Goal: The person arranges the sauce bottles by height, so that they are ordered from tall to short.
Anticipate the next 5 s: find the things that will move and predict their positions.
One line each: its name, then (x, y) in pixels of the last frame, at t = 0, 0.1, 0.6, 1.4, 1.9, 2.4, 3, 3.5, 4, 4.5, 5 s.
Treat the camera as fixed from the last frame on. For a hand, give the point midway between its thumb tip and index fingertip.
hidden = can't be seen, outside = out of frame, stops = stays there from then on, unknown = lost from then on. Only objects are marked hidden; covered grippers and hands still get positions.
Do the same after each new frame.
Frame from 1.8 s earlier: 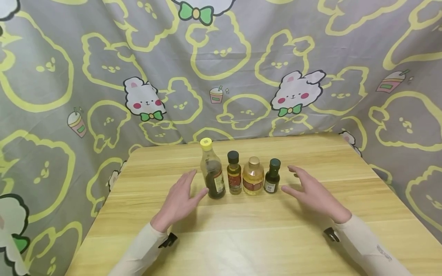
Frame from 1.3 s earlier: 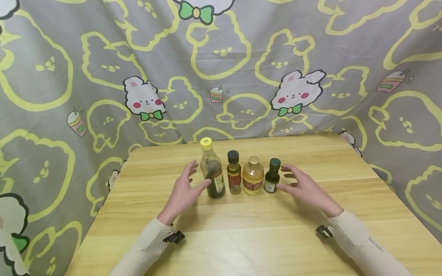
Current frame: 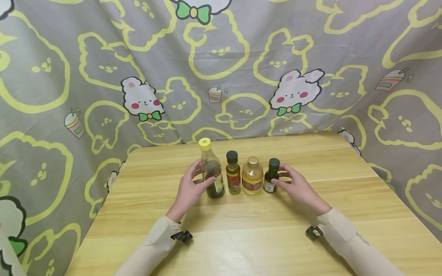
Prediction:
tall dark sauce bottle with yellow cap: (212, 172) (212, 172) (212, 170) (211, 163) (210, 158) (209, 155) (209, 150) (208, 147) (208, 143) (206, 141) (205, 139)
left hand: (208, 169) (208, 169) (209, 167) (208, 160) (207, 156) (207, 152) (205, 147) (205, 144) (206, 141) (204, 137) (202, 135)

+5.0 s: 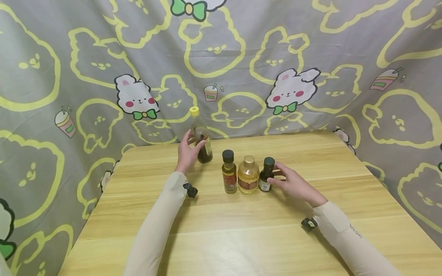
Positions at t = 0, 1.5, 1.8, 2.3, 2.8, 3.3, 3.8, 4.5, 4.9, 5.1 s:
left hand: (198, 134) (191, 134) (196, 139) (203, 145) (214, 153) (223, 161) (229, 167) stops

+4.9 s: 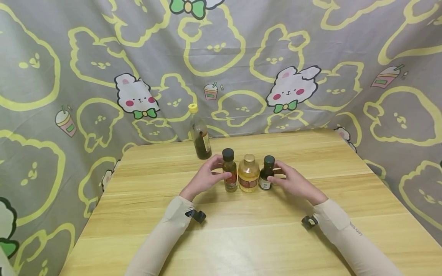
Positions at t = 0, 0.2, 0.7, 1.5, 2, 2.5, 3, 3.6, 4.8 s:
slim red-labeled bottle with black cap: (229, 172) (229, 172) (228, 169) (225, 165) (224, 161) (223, 157) (222, 154) (222, 150) (221, 143)
left hand: (231, 168) (231, 168) (229, 165) (225, 161) (225, 158) (224, 153) (224, 149) (223, 145) (223, 138)

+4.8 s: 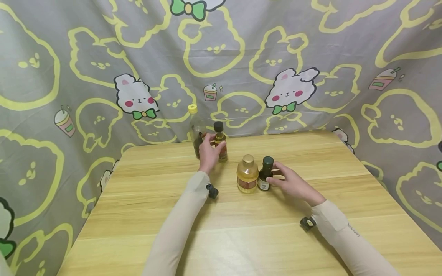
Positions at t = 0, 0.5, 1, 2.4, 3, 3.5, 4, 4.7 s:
left hand: (222, 139) (222, 136) (222, 135) (221, 134) (216, 138) (218, 142) (229, 145) (243, 154)

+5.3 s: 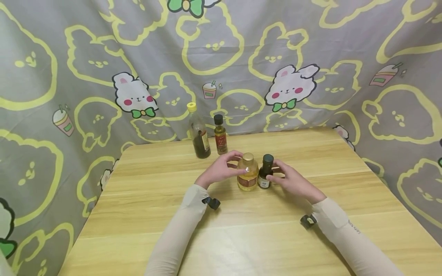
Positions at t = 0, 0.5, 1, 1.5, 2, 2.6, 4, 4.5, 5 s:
wide golden oil bottle: (247, 173) (248, 173) (248, 172) (247, 173) (244, 167) (242, 162) (241, 155) (241, 151) (241, 147)
left hand: (248, 165) (248, 166) (247, 166) (247, 165) (243, 160) (242, 154) (241, 146) (241, 142) (242, 139)

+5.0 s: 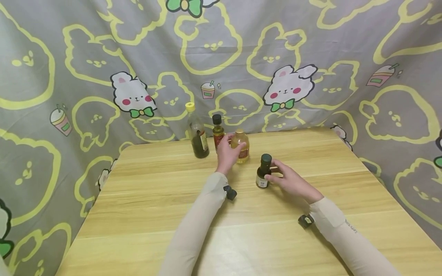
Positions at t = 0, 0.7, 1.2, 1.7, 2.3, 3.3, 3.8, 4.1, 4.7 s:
left hand: (240, 138) (241, 135) (241, 132) (241, 131) (241, 130) (237, 132) (225, 134) (214, 139) (207, 145)

